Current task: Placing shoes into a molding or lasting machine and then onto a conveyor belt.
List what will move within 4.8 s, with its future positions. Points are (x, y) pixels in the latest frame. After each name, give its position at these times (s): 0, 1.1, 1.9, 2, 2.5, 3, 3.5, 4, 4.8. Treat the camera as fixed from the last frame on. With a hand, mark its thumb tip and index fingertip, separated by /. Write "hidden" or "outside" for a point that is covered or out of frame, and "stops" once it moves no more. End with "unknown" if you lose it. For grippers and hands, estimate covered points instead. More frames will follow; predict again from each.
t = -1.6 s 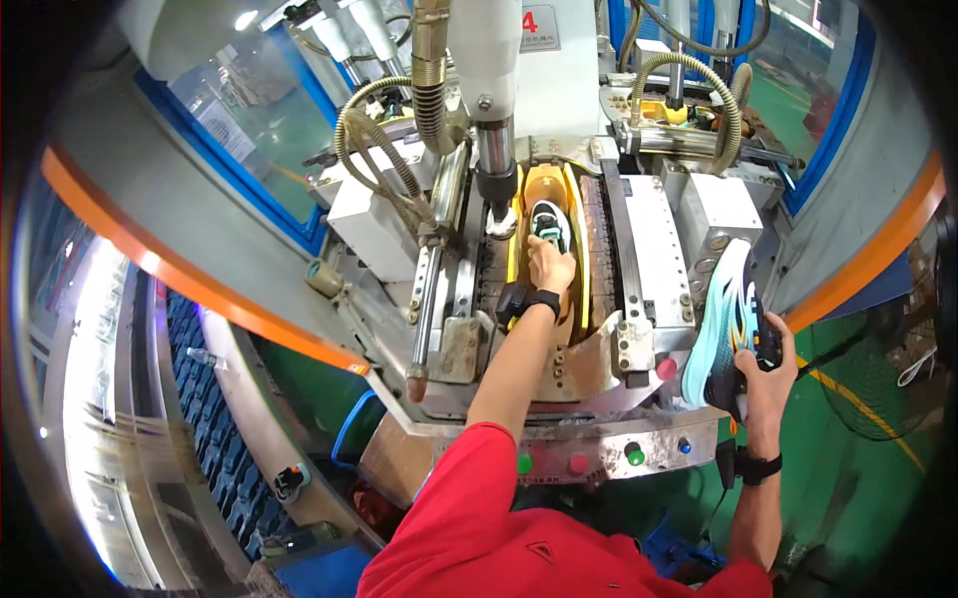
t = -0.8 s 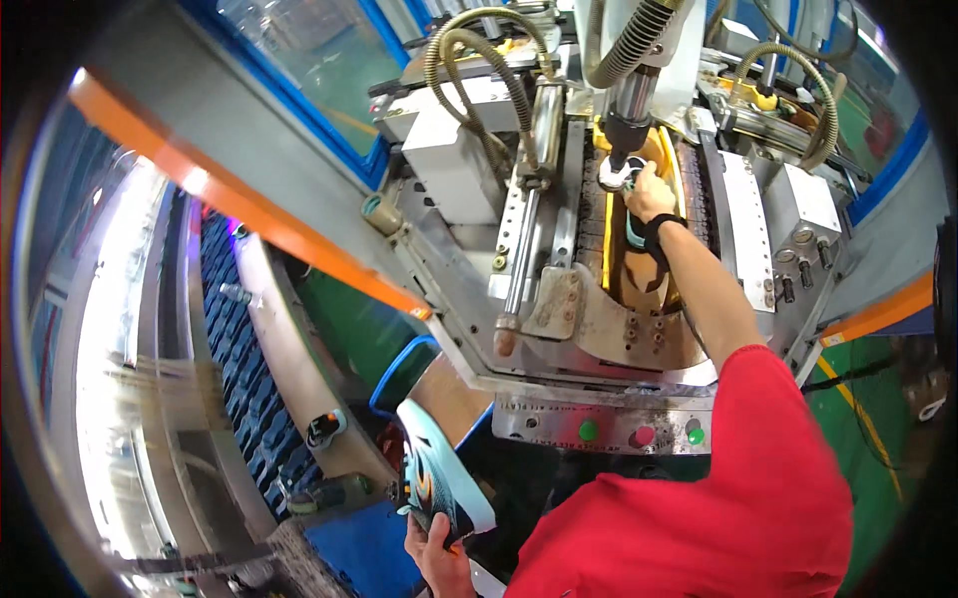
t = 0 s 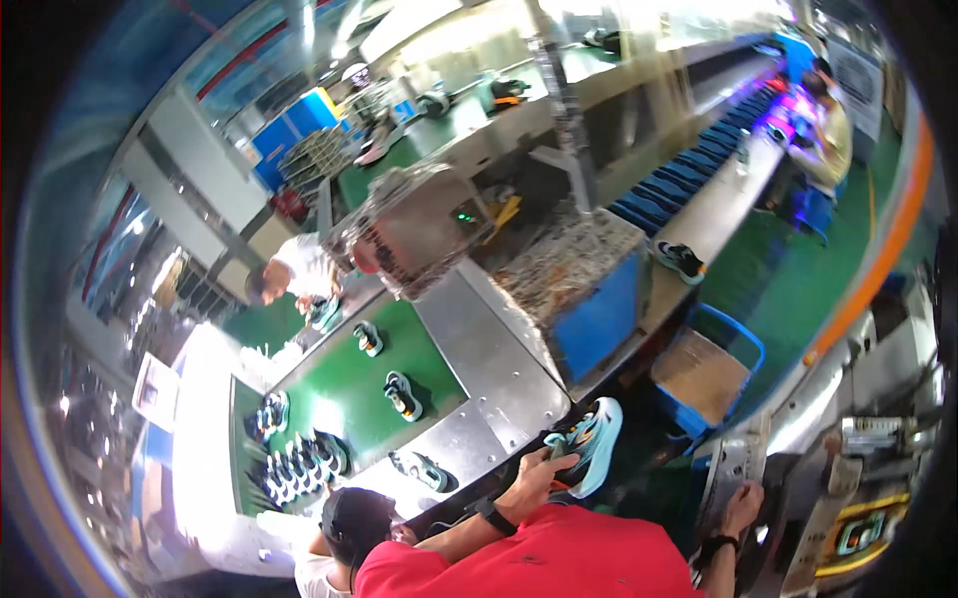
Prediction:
black and turquoise sneaker: (585, 447) (377, 328) stops
black and turquoise sneaker: hidden (391, 140) (402, 108) (430, 115) (811, 438) hidden hidden (854, 541) (858, 538)
black and turquoise sneaker: hidden hidden hidden hidden hidden hidden hidden (847, 442) (585, 448)
left hand: (574, 457)/(574, 453) (398, 340)/(382, 339) (481, 311)/(504, 281) (470, 263)/(511, 224) (771, 442)/(798, 414) (837, 571)/(851, 546) (850, 537)/(857, 524) (763, 442)/(776, 417) (575, 457)/(571, 448)
right hand: (743, 488)/(747, 483) (397, 118)/(375, 123) (437, 116)/(436, 73) (466, 132)/(481, 84) (782, 469)/(836, 457) unknown

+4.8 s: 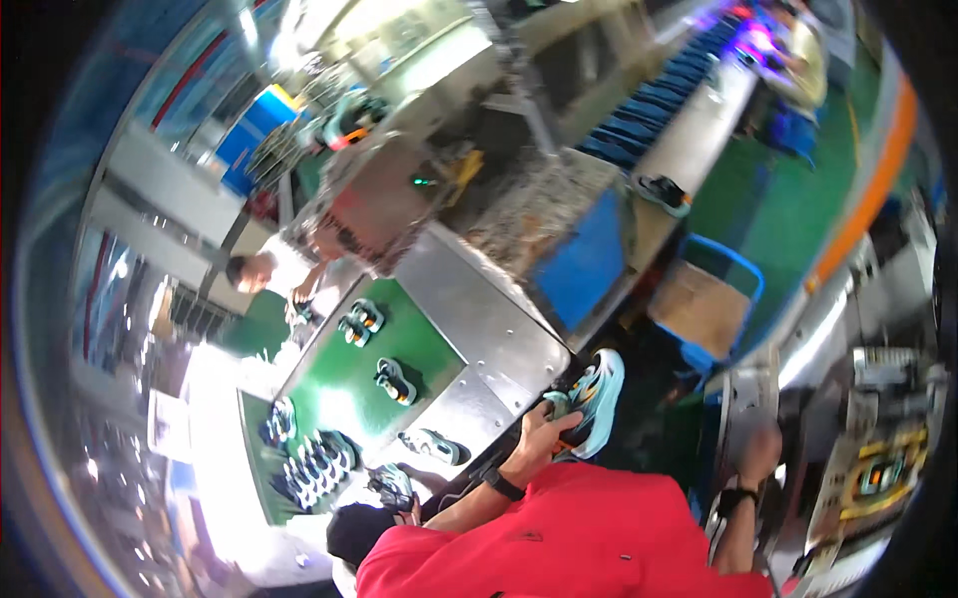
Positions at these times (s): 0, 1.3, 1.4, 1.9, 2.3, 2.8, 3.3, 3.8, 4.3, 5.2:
black and turquoise sneaker: (585, 405) (406, 362) (406, 358) (377, 304) stops
black and turquoise sneaker: hidden (424, 56) (423, 55) (419, 46) (362, 121) (822, 460) hidden hidden (883, 476) (886, 475)
black and turquoise sneaker: hidden hidden hidden hidden hidden hidden (895, 492) (888, 485) (839, 386) (553, 400)
left hand: (580, 413)/(574, 403) (424, 375)/(402, 377) (420, 359)/(401, 364) (439, 314)/(439, 311) (498, 279)/(504, 197) (776, 422)/(797, 397) (871, 497)/(877, 465) (874, 484)/(870, 479) (765, 389)/(771, 368) (560, 411)/(560, 409)

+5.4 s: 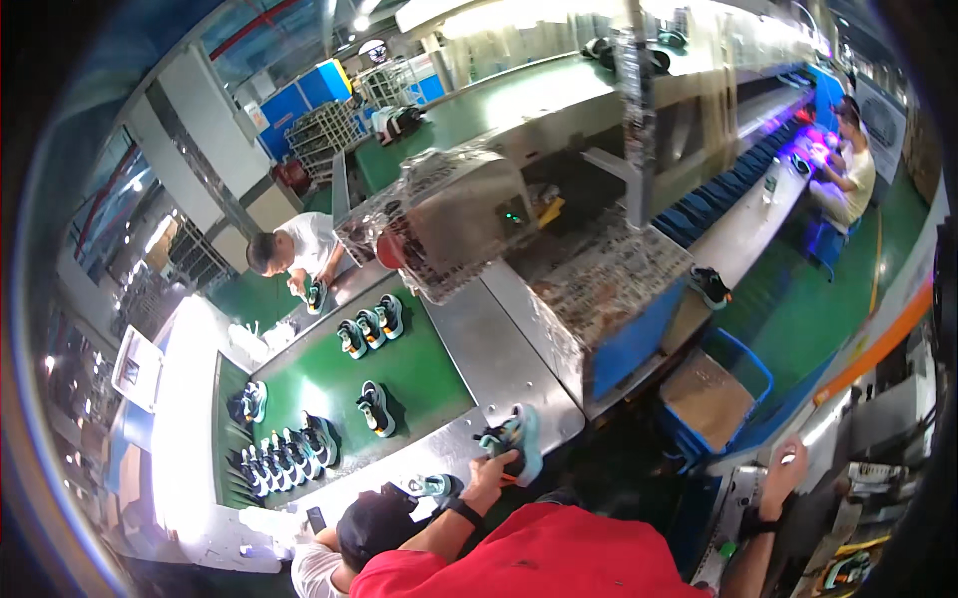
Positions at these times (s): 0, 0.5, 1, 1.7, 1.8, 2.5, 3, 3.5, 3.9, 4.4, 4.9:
black and turquoise sneaker: (512, 444) (397, 402) (396, 393) stops
black and turquoise sneaker: hidden (482, 92) (386, 119) (541, 67) (601, 109) (795, 549) hidden hidden (832, 574) (842, 571) (842, 571)
black and turquoise sneaker: hidden hidden hidden hidden hidden hidden hidden hidden (856, 513) (723, 492) (545, 461)
left hand: (515, 451)/(512, 454) (416, 412)/(399, 414) (419, 408)/(396, 409) (461, 354)/(462, 347) (499, 327)/(523, 321) (782, 546)/(797, 531) (826, 589)/(833, 565) (833, 576)/(832, 572) (796, 505)/(798, 490) (669, 489)/(669, 484) (535, 464)/(532, 465)
right hand: (783, 449)/(788, 439) (503, 83)/(464, 79) (403, 122)/(388, 121) outside (597, 10)/(611, 16) (776, 578)/(800, 568) unknown

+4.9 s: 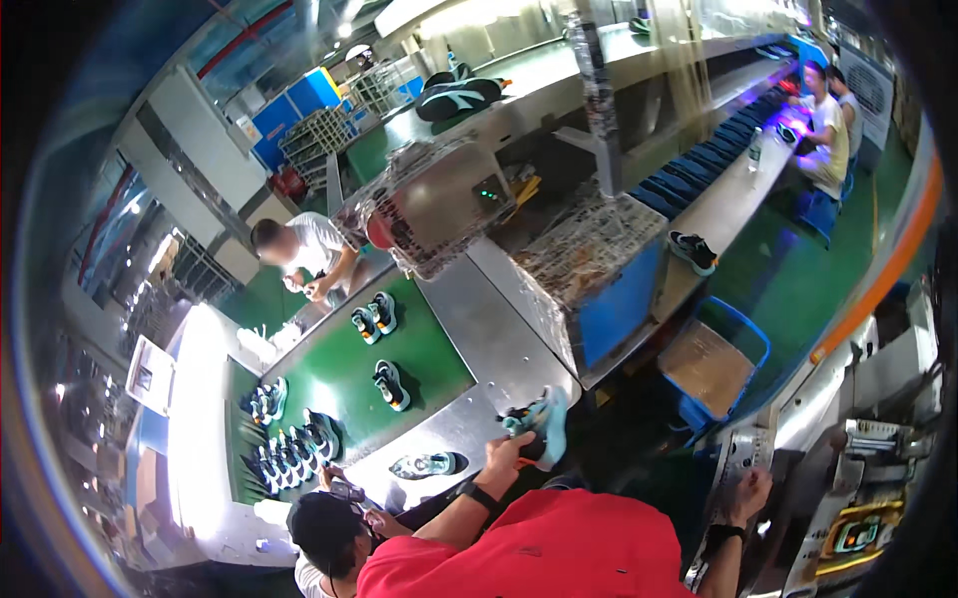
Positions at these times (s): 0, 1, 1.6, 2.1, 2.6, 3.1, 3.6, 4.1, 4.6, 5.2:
black and turquoise sneaker: hidden hidden hidden hidden hidden (859, 541) (836, 521) (722, 395) (631, 440) (468, 377)
black and turquoise sneaker: (537, 428) (407, 371) (403, 380) stops
black and turquoise sneaker: (458, 99) (421, 113) (464, 112) (767, 357) outside hidden hidden (866, 529) (858, 534) hidden
left hand: (532, 434)/(529, 436) (424, 384)/(403, 385) (491, 276)/(509, 248) (743, 371)/(766, 354) (813, 590)/(806, 587) (840, 557)/(859, 526) (828, 509)/(831, 502) (694, 415)/(696, 398) (622, 452)/(619, 444) (468, 380)/(469, 383)
right hand: (752, 470)/(755, 467) (451, 104)/(423, 86) (512, 137)/(492, 77) (782, 442)/(840, 429) outside unknown

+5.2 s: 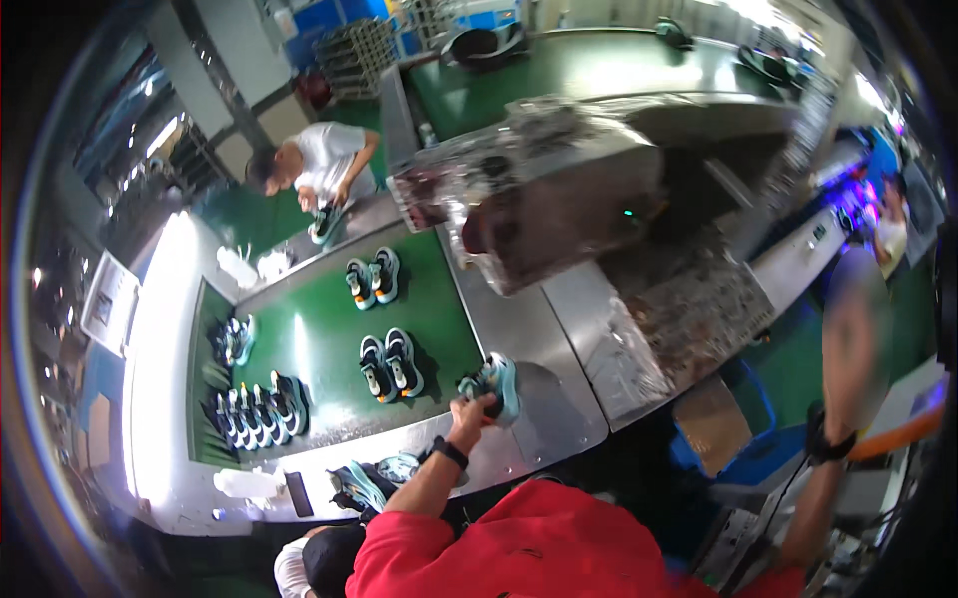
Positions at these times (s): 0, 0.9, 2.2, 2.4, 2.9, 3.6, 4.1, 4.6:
black and turquoise sneaker: (493, 390) (396, 266) hidden hidden hidden hidden (402, 291) (402, 291)
black and turquoise sneaker: hidden hidden hidden hidden outside (830, 562) (735, 539) (582, 484)
black and turquoise sneaker: (484, 45) (519, 36) (823, 579) hidden hidden outside hidden hidden
left hand: (493, 395)/(491, 396) (415, 283)/(391, 279) (802, 566)/(812, 556) outside outside (789, 542)/(795, 524) (691, 533)/(690, 521) (566, 480)/(562, 475)
right hand: (836, 324)/(841, 302) (548, 33)/(543, 15) outside/(812, 587) outside unknown

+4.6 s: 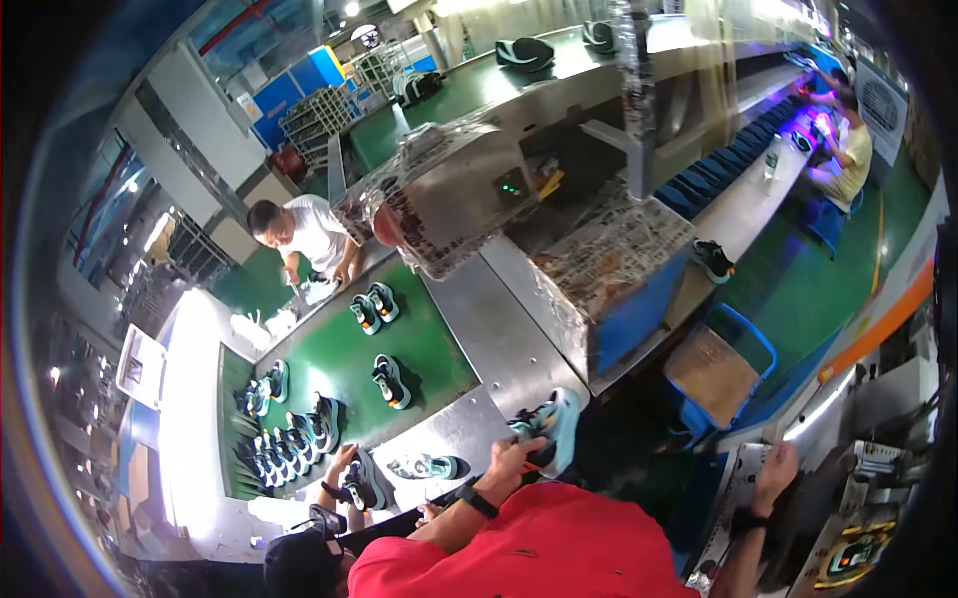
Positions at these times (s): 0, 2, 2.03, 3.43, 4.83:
black and turquoise sneaker: hidden hidden hidden (827, 564) (744, 465)
black and turquoise sneaker: (524, 54) (732, 370) (748, 384) hidden hidden
left hand: (544, 439)/(541, 437) (713, 344)/(743, 372) (729, 361)/(755, 381) (825, 555)/(823, 554) (730, 466)/(727, 464)
right hand: (778, 446)/(781, 442) (760, 404)/(808, 360) (762, 439)/(824, 397) unknown

